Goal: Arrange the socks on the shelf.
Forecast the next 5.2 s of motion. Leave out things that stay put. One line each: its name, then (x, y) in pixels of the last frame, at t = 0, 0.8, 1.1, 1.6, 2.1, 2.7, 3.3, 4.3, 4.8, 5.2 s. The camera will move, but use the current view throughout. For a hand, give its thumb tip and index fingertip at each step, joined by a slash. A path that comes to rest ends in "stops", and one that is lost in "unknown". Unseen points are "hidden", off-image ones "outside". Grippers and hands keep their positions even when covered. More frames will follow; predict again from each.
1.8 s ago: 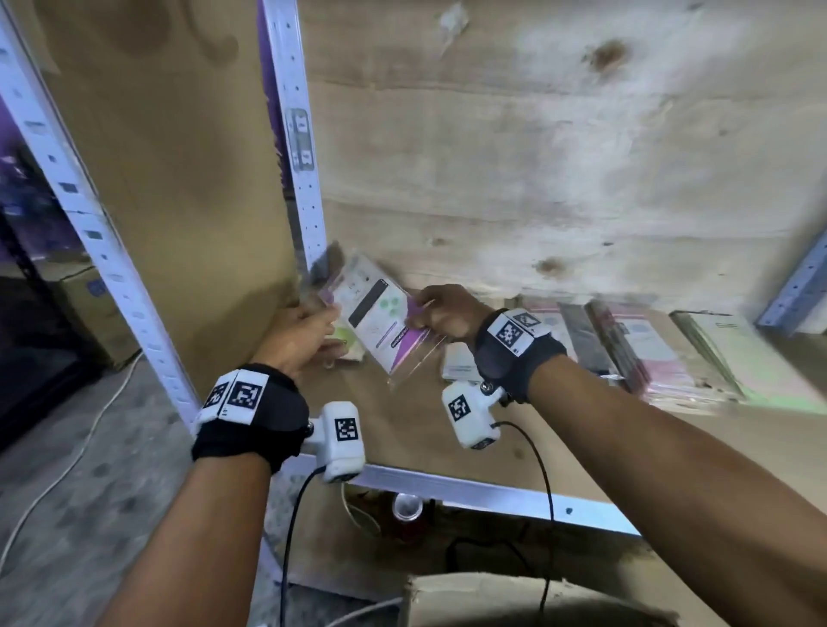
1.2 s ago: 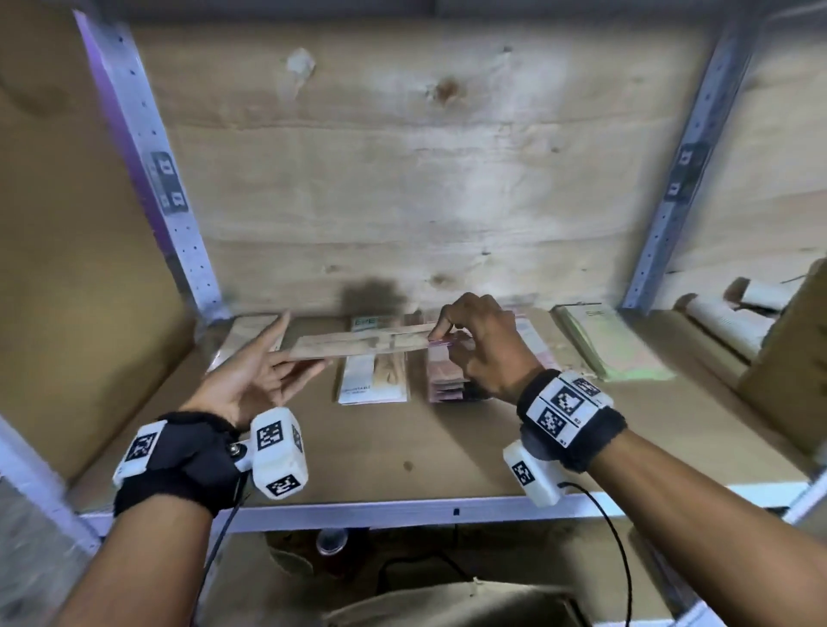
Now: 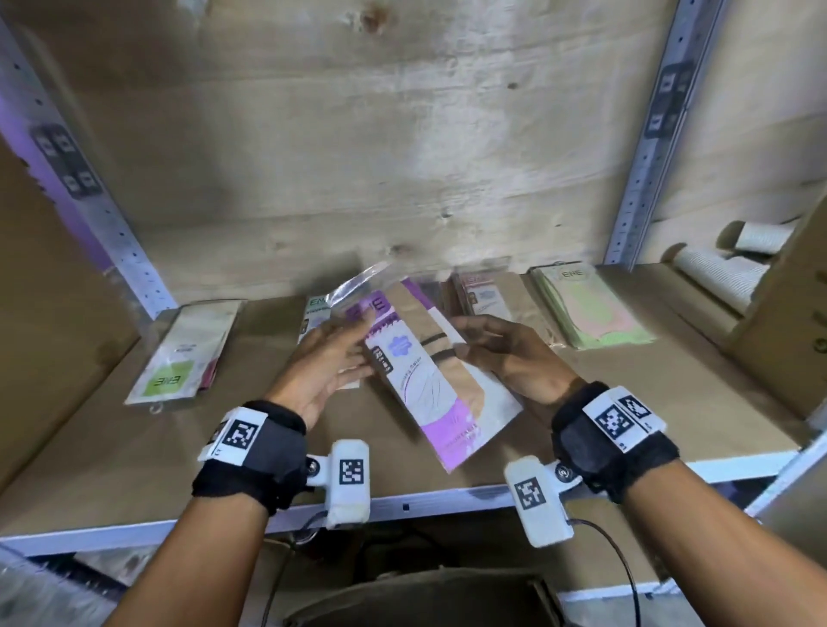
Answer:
purple and beige stocking packet: (426, 371) (428, 411) (417, 410) (412, 401) (440, 353) (402, 328) (330, 315) (319, 335) (320, 325) (320, 325)
left hand: (374, 314)/(375, 317) (342, 297)/(328, 348) (337, 306)/(350, 326) (273, 281)/(314, 310) (418, 380)/(420, 376) (376, 357)/(368, 346) (299, 345)/(299, 333) (279, 368)/(294, 354) (179, 355)/(167, 344) (161, 373)/(161, 382)
right hand: (456, 352)/(448, 327) (467, 393)/(452, 365) (456, 392)/(440, 365) (453, 383)/(441, 371) (470, 352)/(471, 341) (424, 344)/(434, 322) (355, 334)/(369, 318) (336, 346)/(367, 310) (278, 323)/(269, 322) (203, 370)/(212, 356)

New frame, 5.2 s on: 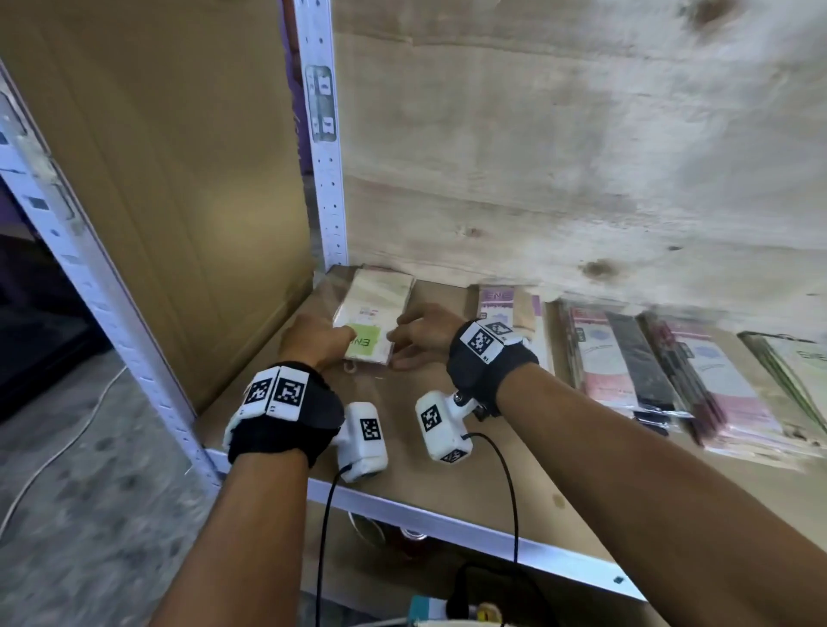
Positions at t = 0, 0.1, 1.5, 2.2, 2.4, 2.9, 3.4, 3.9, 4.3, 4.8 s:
light green ENE sock packet: (372, 314) (372, 315) (680, 417) (633, 429) (625, 426) (646, 376) (788, 332) outside outside outside
left hand: (350, 331)/(342, 339) (349, 327)/(342, 334) (681, 393)/(671, 380) (570, 306)/(549, 344) (556, 304)/(535, 343) (671, 391)/(647, 365) (808, 376)/(789, 349) outside outside/(815, 390) outside/(803, 336)
right hand: (391, 342)/(396, 329) (392, 343)/(398, 329) (711, 419)/(680, 389) (716, 457)/(697, 448) (722, 463)/(705, 451) (714, 425)/(699, 417) outside outside outside outside

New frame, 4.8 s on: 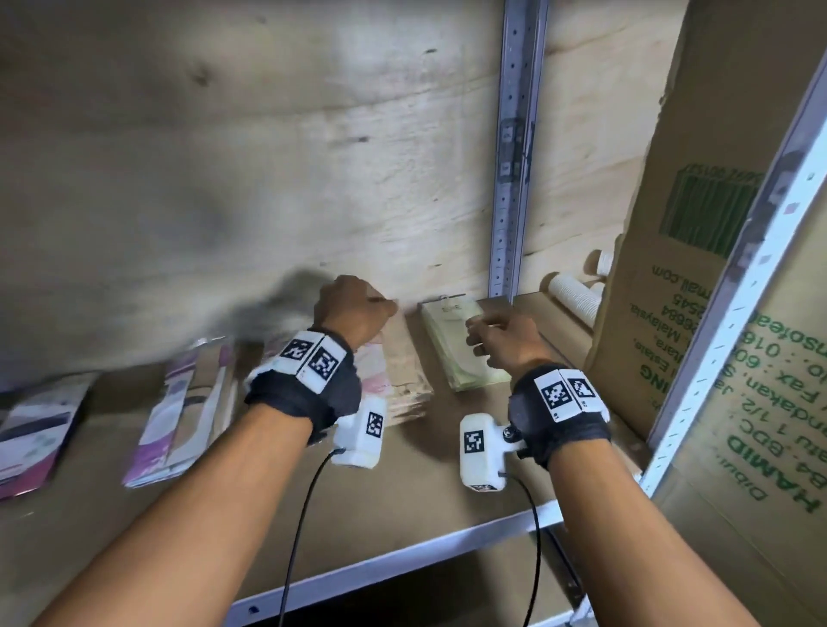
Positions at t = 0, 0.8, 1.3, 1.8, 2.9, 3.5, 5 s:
pink and black stocking packet: (39, 433) (39, 433) (57, 435) (90, 338) (289, 461) (285, 456) (279, 372)
left hand: (394, 302)/(385, 312) outside outside outside (188, 375)/(194, 401) (156, 364)/(143, 419) (227, 426)/(239, 413)
right hand: (472, 328)/(467, 330) (76, 429)/(60, 438) (37, 461)/(59, 429) (99, 303)/(80, 321) (276, 459)/(269, 444) (291, 454)/(305, 446) (290, 394)/(286, 382)

